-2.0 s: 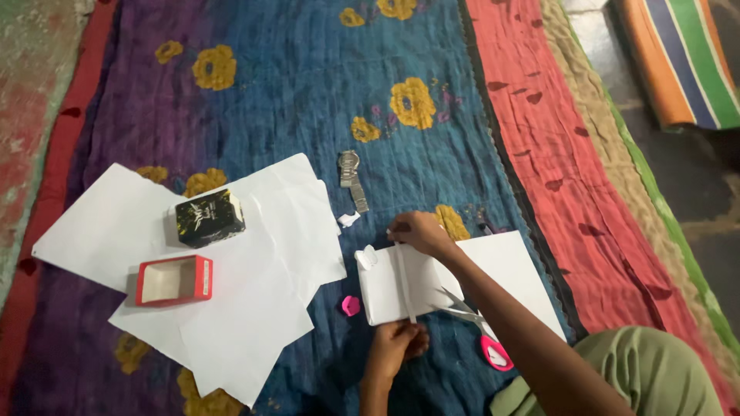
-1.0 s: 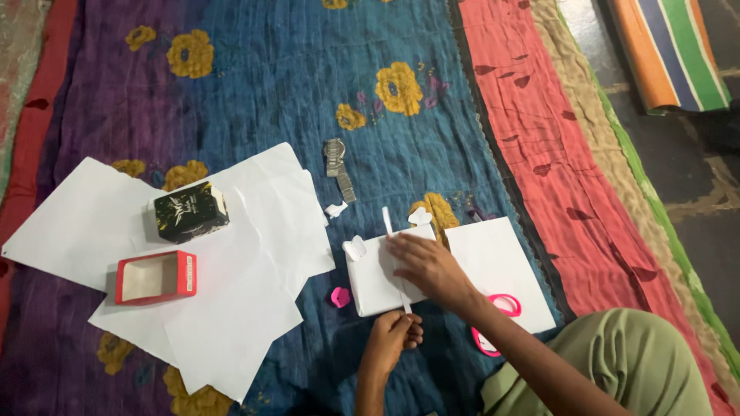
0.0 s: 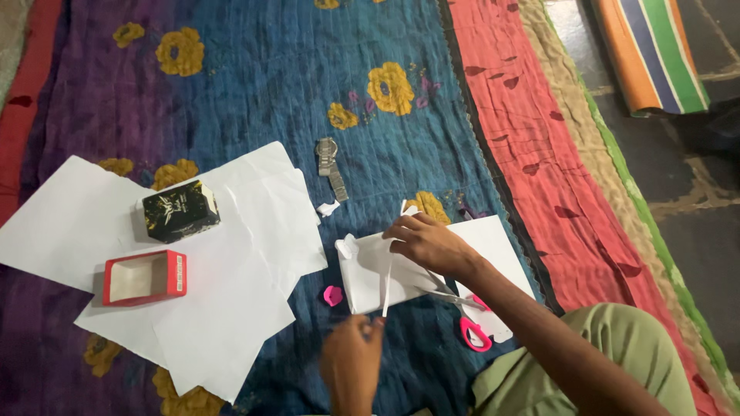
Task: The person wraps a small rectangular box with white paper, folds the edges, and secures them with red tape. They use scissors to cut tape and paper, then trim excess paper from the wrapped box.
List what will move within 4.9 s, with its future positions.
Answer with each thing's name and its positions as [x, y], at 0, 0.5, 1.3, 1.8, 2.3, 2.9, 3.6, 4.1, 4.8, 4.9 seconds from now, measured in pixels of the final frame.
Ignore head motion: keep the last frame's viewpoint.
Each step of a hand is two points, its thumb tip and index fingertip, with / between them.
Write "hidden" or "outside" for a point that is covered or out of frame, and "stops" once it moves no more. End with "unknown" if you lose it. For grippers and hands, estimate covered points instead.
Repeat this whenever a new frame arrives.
thin white paper strip: [388, 263] [403, 269] [397, 273] [400, 273] [395, 266] [398, 280] [385, 272] stops
left hand: [379, 324]/[364, 324] [393, 287]/[394, 277] [380, 281]/[376, 281] [393, 279]/[387, 273] [379, 288]/[378, 287] [405, 308]/[405, 307] [395, 313]/[397, 309] [397, 308]/[393, 308] [393, 307]/[386, 324] [393, 305]/[384, 326]
right hand: [402, 252]/[392, 248] [427, 268]/[412, 258] [409, 264]/[410, 263] [410, 266]/[410, 264] [413, 263]/[409, 259] [390, 239]/[388, 234] [377, 233]/[376, 229] [373, 233]/[369, 228] [369, 238]/[378, 238] [371, 238]/[379, 240]

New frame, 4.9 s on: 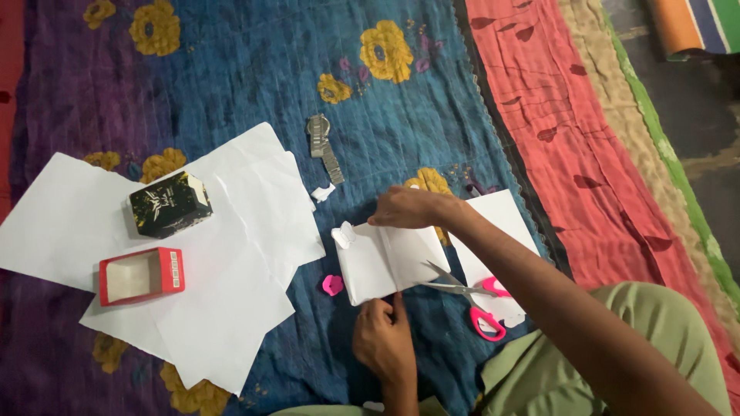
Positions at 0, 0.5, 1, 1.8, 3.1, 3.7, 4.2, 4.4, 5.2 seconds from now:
box wrapped in white paper: [391, 260] [393, 260] [397, 258] [392, 246] [376, 259] [380, 260] [383, 244] [379, 241] [357, 250]
thin white paper strip: [391, 260] [388, 261] [388, 258] [383, 242] [371, 257] [367, 263] hidden hidden hidden
left hand: [397, 292]/[389, 314] [396, 291]/[387, 316] [397, 289]/[386, 315] [361, 280]/[357, 277] [354, 273]/[366, 280] [345, 293]/[337, 285] [392, 257]/[388, 239] stops
right hand: [371, 221]/[381, 221] [383, 234]/[373, 224] [381, 223]/[374, 219] [426, 221]/[414, 217] [400, 239]/[394, 229] [397, 244]/[393, 236] [397, 244]/[393, 236] [399, 241]/[395, 234] [400, 243]/[404, 235]

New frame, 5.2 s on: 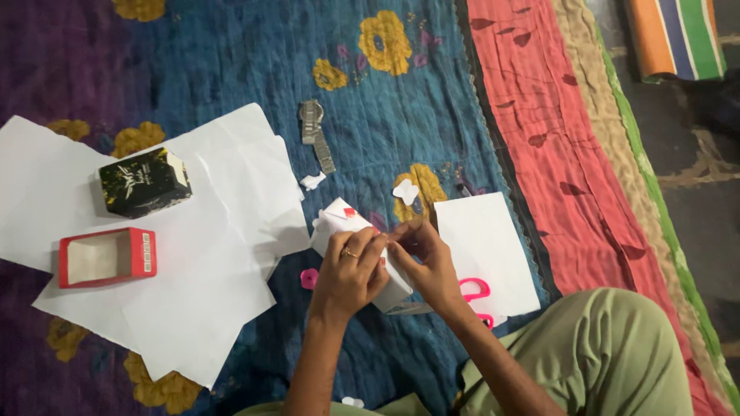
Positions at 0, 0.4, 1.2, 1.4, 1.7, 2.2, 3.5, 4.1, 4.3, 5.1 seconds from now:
box wrapped in white paper: [361, 254] [375, 257] [358, 260] [357, 261] [356, 264] [356, 266] [373, 265] stops
pink-handled scissors: [467, 300] [467, 300] [466, 238] stops
small white paper sheet: [488, 254] [488, 252] [526, 213] stops
red tape roll: hidden hidden hidden hidden hidden [488, 256] [441, 260] [469, 243] [474, 249] [473, 259]
white paper flower cutout: hidden hidden hidden hidden hidden hidden [424, 272] [448, 244] [453, 249] [446, 261]
left hand: [382, 260]/[383, 237] [382, 263]/[384, 240] [368, 268]/[374, 246] [369, 267]/[371, 249] [374, 255]/[367, 255] [371, 259]/[365, 260] [394, 256]/[381, 252] [387, 255]/[380, 257] stops
right hand: [393, 246]/[397, 238] [448, 267]/[449, 244] [472, 248]/[477, 225] [486, 265]/[485, 254] [489, 269]/[483, 261] [513, 268]/[502, 270] [460, 269]/[446, 262] [467, 268]/[471, 224] [466, 263]/[472, 230] [462, 254]/[470, 241]

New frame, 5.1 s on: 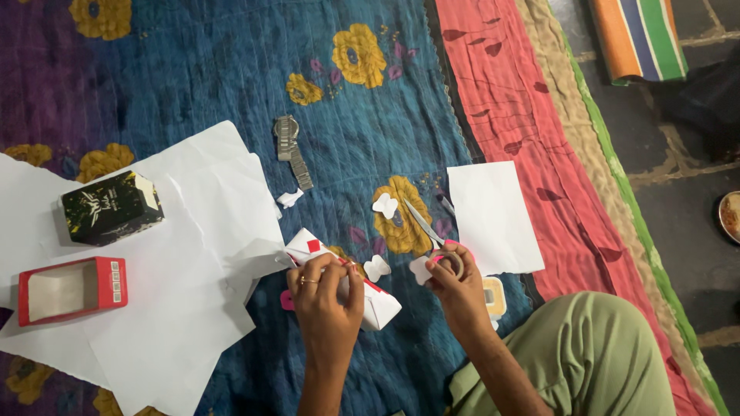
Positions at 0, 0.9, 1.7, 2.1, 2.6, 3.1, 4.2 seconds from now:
box wrapped in white paper: [343, 280] [345, 278] [341, 277] [341, 278] [317, 288] stops
red tape roll: [446, 266] [431, 266] [406, 279] [420, 257] [421, 313] [413, 364] [397, 366]
white paper flower cutout: [420, 269] [412, 267] hidden hidden [411, 290] stops
left hand: [354, 269]/[345, 273] [364, 272]/[353, 268] [361, 265]/[352, 254] [365, 270]/[361, 257] [418, 343]/[408, 326] [359, 363]/[386, 339] [404, 378]/[392, 361]
right hand: [435, 262]/[443, 248] [436, 251]/[418, 246] [400, 278]/[401, 254] [412, 260]/[403, 251] [416, 316]/[407, 328] [437, 403]/[441, 381] [426, 396]/[427, 392]

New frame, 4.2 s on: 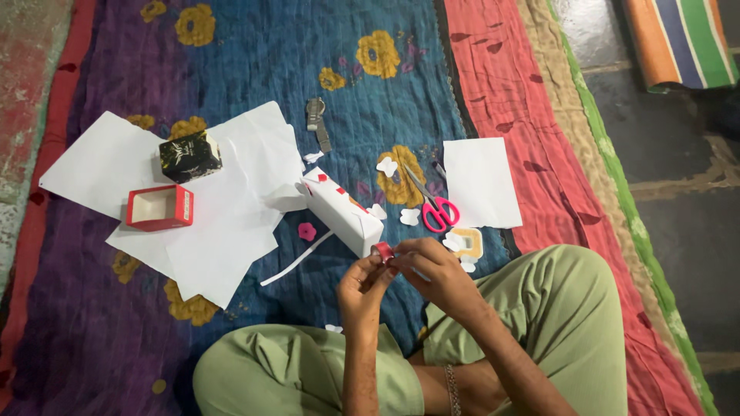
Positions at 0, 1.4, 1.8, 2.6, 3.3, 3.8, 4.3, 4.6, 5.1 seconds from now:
red tape roll: [383, 253] [380, 249] [367, 240] [388, 240] [389, 247] [393, 251] [396, 248] [392, 248] [389, 254]
left hand: [391, 270]/[383, 259] [381, 257]/[380, 251] [361, 244]/[361, 241] [395, 252]/[390, 239] [394, 256]/[391, 247] [397, 261]/[393, 254] [400, 257]/[397, 249] [393, 258]/[392, 249] [371, 259]/[385, 249]
right hand: [400, 271]/[397, 261] [400, 267]/[395, 258] [398, 268]/[394, 258] [404, 252]/[405, 251] [403, 257]/[404, 255] [406, 262]/[412, 261] [412, 257]/[413, 260] [406, 259]/[412, 258] [403, 269]/[409, 270]

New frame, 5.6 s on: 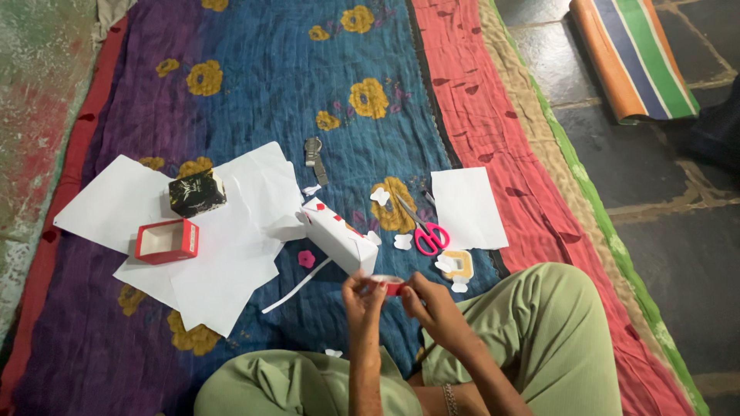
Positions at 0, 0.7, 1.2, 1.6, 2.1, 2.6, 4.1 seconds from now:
red tape roll: [386, 284] [391, 289] [389, 295] [391, 291] [387, 291] [385, 291] [355, 295]
small yellow square container: [457, 265] [457, 265] [457, 265] [457, 265] [457, 265] [457, 265] [437, 266]
left hand: [378, 284]/[366, 269] [386, 283]/[391, 278] [380, 284]/[382, 282] [370, 281]/[378, 279] [366, 280]/[379, 285] [365, 279]/[378, 281] [349, 283]/[356, 280]
right hand: [404, 288]/[410, 298] [404, 284]/[410, 290] [402, 285]/[405, 304] [410, 277]/[406, 295] [409, 278]/[406, 298] [415, 280]/[409, 291] [434, 282]/[434, 268]

